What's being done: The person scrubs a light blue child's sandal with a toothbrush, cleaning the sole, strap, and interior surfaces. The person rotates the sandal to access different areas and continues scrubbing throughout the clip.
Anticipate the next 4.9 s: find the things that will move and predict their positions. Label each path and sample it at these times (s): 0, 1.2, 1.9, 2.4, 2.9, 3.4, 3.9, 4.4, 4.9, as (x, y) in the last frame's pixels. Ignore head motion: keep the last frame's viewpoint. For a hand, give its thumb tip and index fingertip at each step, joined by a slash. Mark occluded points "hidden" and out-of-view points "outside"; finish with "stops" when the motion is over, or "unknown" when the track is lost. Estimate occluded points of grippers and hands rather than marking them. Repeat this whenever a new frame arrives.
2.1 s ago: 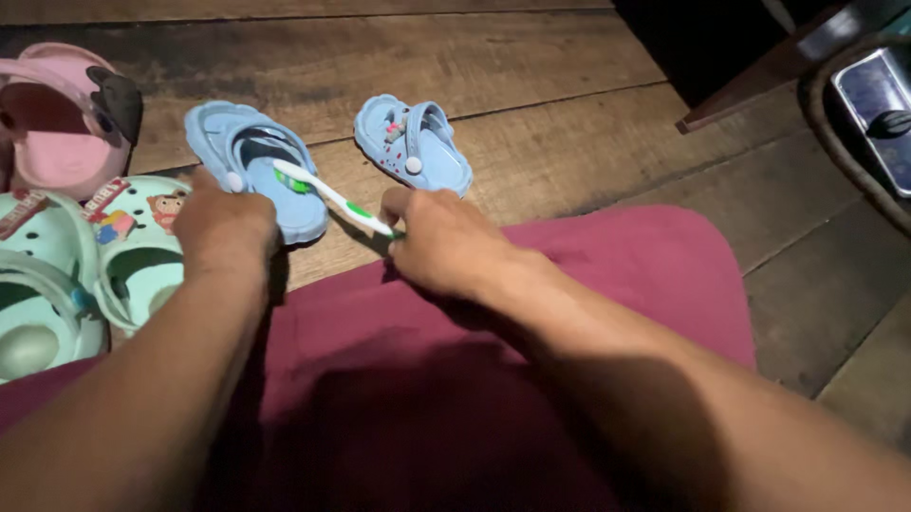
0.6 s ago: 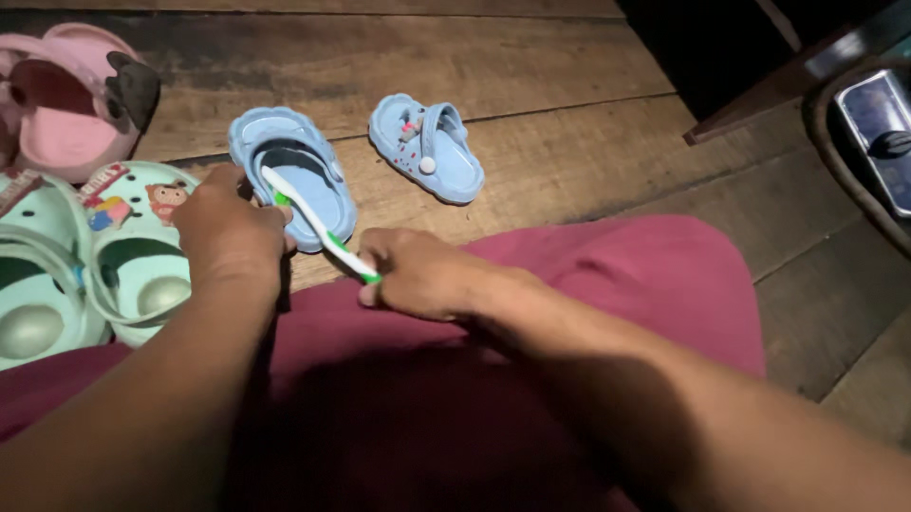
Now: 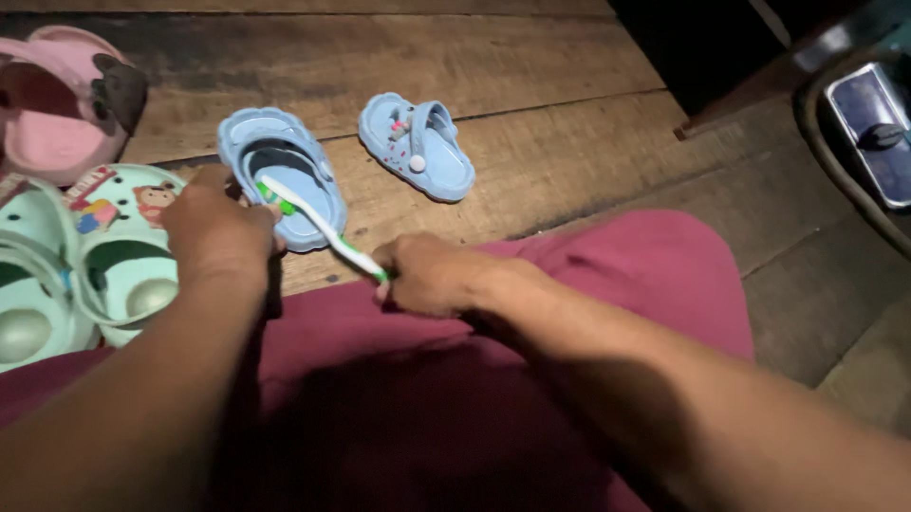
light blue child's sandal: (282, 175) (276, 176) (278, 174) (263, 176) (261, 162) (249, 163) (254, 161) (255, 168) (239, 163)
white and green toothbrush: (326, 230) (348, 218) (313, 212) (409, 184) (344, 206) (350, 151) (343, 191) (292, 146) (321, 210)
left hand: (270, 210)/(246, 184) (271, 213)/(238, 181) (273, 209)/(243, 183) (241, 219)/(204, 185) (236, 172)/(208, 128) (279, 177)/(205, 113) (266, 171)/(211, 117) (250, 169)/(195, 114) (236, 176)/(186, 111)
right hand: (381, 301)/(386, 291) (415, 284)/(408, 281) (369, 276)/(371, 267) (474, 238)/(473, 240) (378, 253)/(384, 266) (377, 237)/(377, 243) (379, 252)/(385, 257) (324, 237)/(330, 253) (340, 265)/(343, 257)

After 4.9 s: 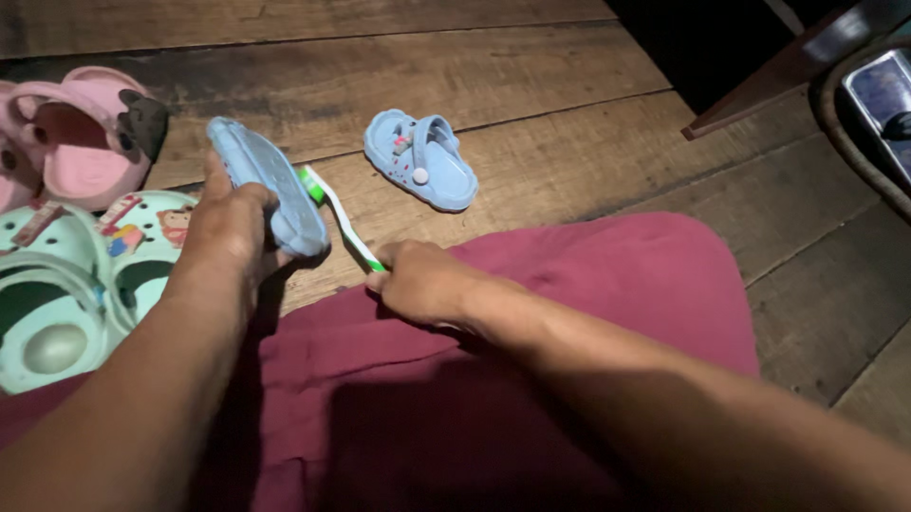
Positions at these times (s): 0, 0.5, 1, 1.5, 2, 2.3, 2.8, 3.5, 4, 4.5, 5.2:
light blue child's sandal: (270, 185) (236, 176) (273, 185) (273, 187) (275, 188) (273, 187) (281, 186) (277, 181) stops
white and green toothbrush: (346, 225) (330, 191) (354, 152) (335, 179) (326, 191) (308, 195) (379, 158) (357, 161) (336, 181) (335, 186) (366, 152)
left hand: (269, 197)/(223, 141) (200, 201)/(196, 155) (236, 195)/(228, 155) (232, 194)/(221, 160) (233, 196)/(234, 160) (228, 196)/(220, 157) (238, 194)/(236, 165) (264, 201)/(223, 164) (267, 203)/(225, 161) (268, 205)/(227, 168) (276, 213)/(229, 171)
right hand: (365, 275)/(367, 269) (373, 260)/(380, 257) (396, 218)/(393, 208) (405, 223)/(401, 220) (399, 224)/(388, 209) (397, 230)/(385, 216) (410, 206)/(404, 195) (428, 206)/(417, 187) (428, 206)/(418, 189) (418, 216)/(406, 199) (426, 202)/(421, 187)

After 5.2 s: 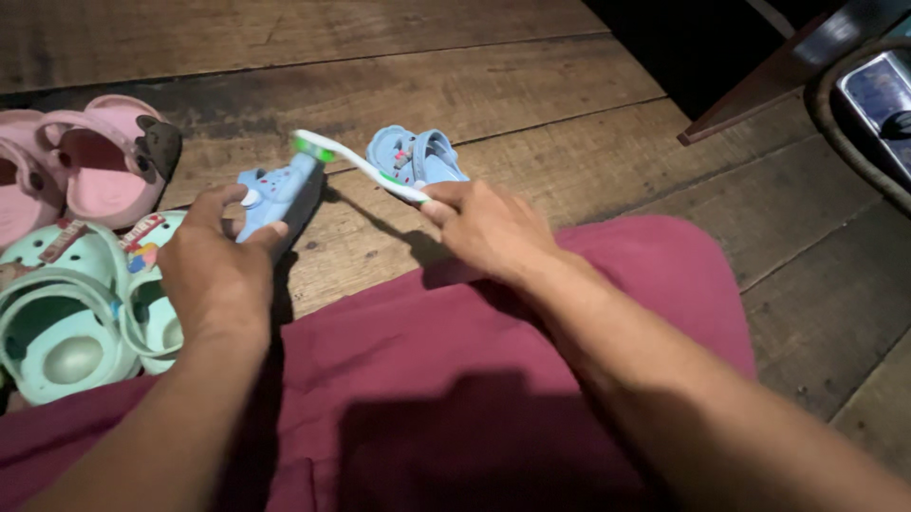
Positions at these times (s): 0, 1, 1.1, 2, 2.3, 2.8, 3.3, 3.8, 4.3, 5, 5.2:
light blue child's sandal: (280, 196) (286, 202) (288, 199) (261, 191) (311, 185) (305, 181) (306, 191) (286, 205) (288, 205) (287, 212) (270, 221)
white and green toothbrush: (366, 166) (340, 201) (396, 155) (365, 145) (343, 162) (315, 161) (366, 168) (345, 166) (376, 173) (337, 216) (325, 235)
left hand: (282, 228)/(237, 190) (281, 225)/(244, 184) (282, 233)/(253, 192) (272, 225)/(216, 184) (269, 183)/(292, 184) (254, 180)/(280, 186) (249, 166)/(266, 187) (261, 203)/(268, 207) (269, 213)/(272, 212) (275, 221)/(296, 221) (255, 242)/(274, 233)
right hand: (424, 212)/(419, 198) (426, 225)/(418, 211) (438, 205)/(433, 195) (420, 199)/(407, 187) (411, 213)/(398, 200) (405, 210)/(393, 195) (421, 217)/(416, 217) (411, 222)/(405, 224) (406, 213)/(405, 213) (388, 248)/(383, 258) (393, 265)/(396, 283)

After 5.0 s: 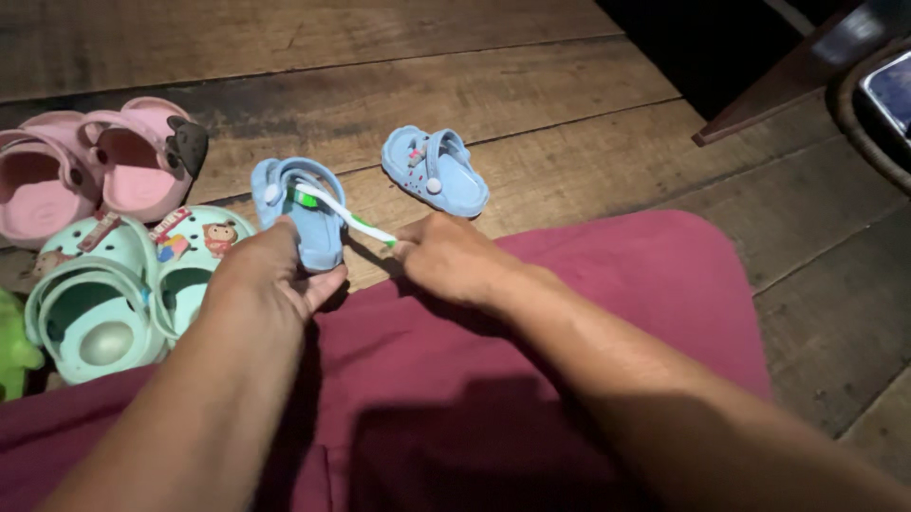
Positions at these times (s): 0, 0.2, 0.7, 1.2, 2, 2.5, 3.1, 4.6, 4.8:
light blue child's sandal: (300, 213) (284, 223) (291, 219) (277, 222) (282, 209) (284, 183) (290, 184) (291, 149) (292, 157)
white and green toothbrush: (349, 218) (337, 236) (344, 225) (344, 268) (375, 191) (356, 183) (386, 179) (382, 121) (349, 155)
left hand: (289, 222)/(309, 223) (270, 243)/(288, 234) (286, 241)/(300, 246) (263, 242)/(280, 249) (260, 222)/(280, 224) (271, 186)/(280, 178) (252, 184)/(264, 179) (255, 181)/(208, 111) (235, 175)/(227, 138)
right hand: (398, 248)/(393, 258) (403, 265)/(406, 283) (393, 263)/(390, 267) (418, 296)/(428, 311) (451, 237)/(434, 245) (453, 231)/(434, 225) (462, 227)/(447, 219) (460, 195)/(447, 171) (446, 210)/(432, 195)

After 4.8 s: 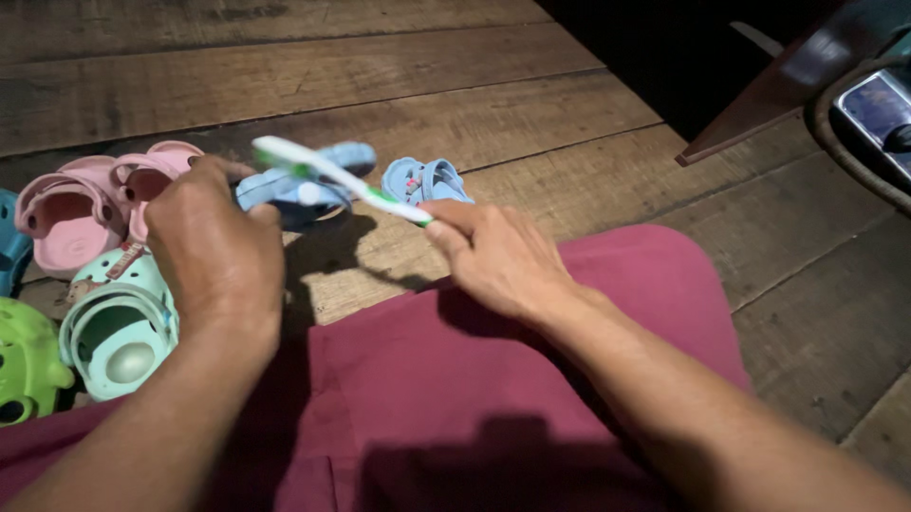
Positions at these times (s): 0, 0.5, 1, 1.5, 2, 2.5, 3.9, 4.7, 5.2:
light blue child's sandal: (302, 188) (286, 180) (270, 175) (262, 170) (287, 187) (297, 199) (212, 165) (238, 172) (254, 158)
white and green toothbrush: (352, 182) (349, 180) (395, 180) (350, 182) (390, 132) (359, 186) (331, 205) (296, 203) (329, 196)
left hand: (253, 206)/(245, 174) (244, 222)/(238, 190) (241, 220)/(232, 190) (248, 214)/(237, 185) (235, 215)/(204, 183) (255, 217)/(224, 204) (136, 135)/(236, 128) (181, 146)/(259, 139) (187, 132)/(234, 121)
right hand: (440, 226)/(428, 214) (428, 231)/(410, 219) (451, 223)/(440, 219) (426, 232)/(414, 229) (445, 207)/(428, 193) (438, 235)/(428, 219) (418, 252)/(395, 259) (392, 265)/(375, 261) (389, 261)/(379, 273)

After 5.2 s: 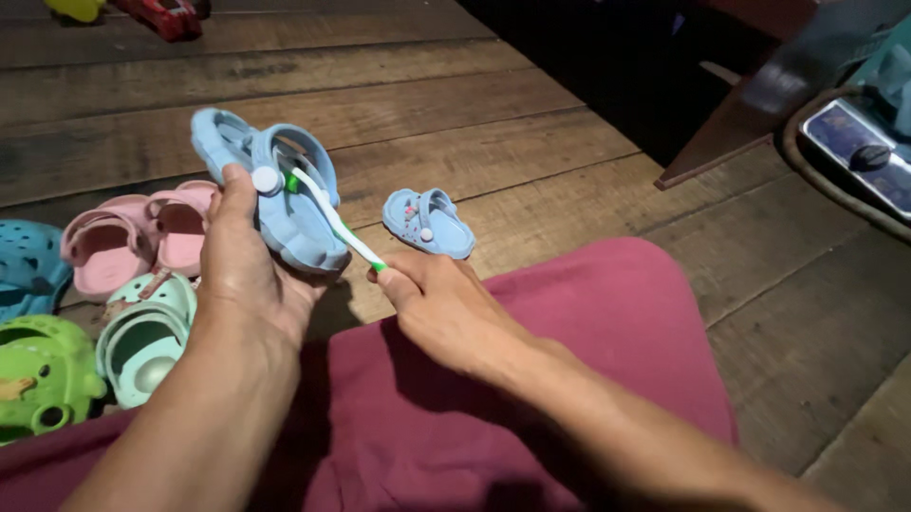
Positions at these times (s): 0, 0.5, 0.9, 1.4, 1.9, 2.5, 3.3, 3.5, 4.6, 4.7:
light blue child's sandal: (273, 192) (186, 178) (167, 198) (177, 181) (199, 209) (200, 216) (210, 218) (256, 212) (271, 218) (273, 236)
white and green toothbrush: (335, 220) (292, 254) (293, 242) (292, 260) (345, 243) (293, 248) (297, 250) (311, 232) (305, 253) (326, 235)
left hand: (221, 172)/(258, 163) (124, 173)/(205, 165) (101, 191)/(186, 182) (109, 189)/(157, 182) (145, 216)/(204, 194) (137, 213)/(210, 187) (145, 212)/(212, 189) (186, 203)/(247, 184) (307, 252)/(169, 171) (292, 242)/(187, 206)
right hand: (384, 272)/(377, 285) (376, 317)/(369, 327) (380, 313)/(360, 305) (394, 296)/(374, 274) (441, 269)/(424, 253) (387, 280)/(383, 290) (363, 297)/(367, 315) (358, 292)/(362, 312) (402, 278)/(393, 260) (413, 268)/(411, 260)

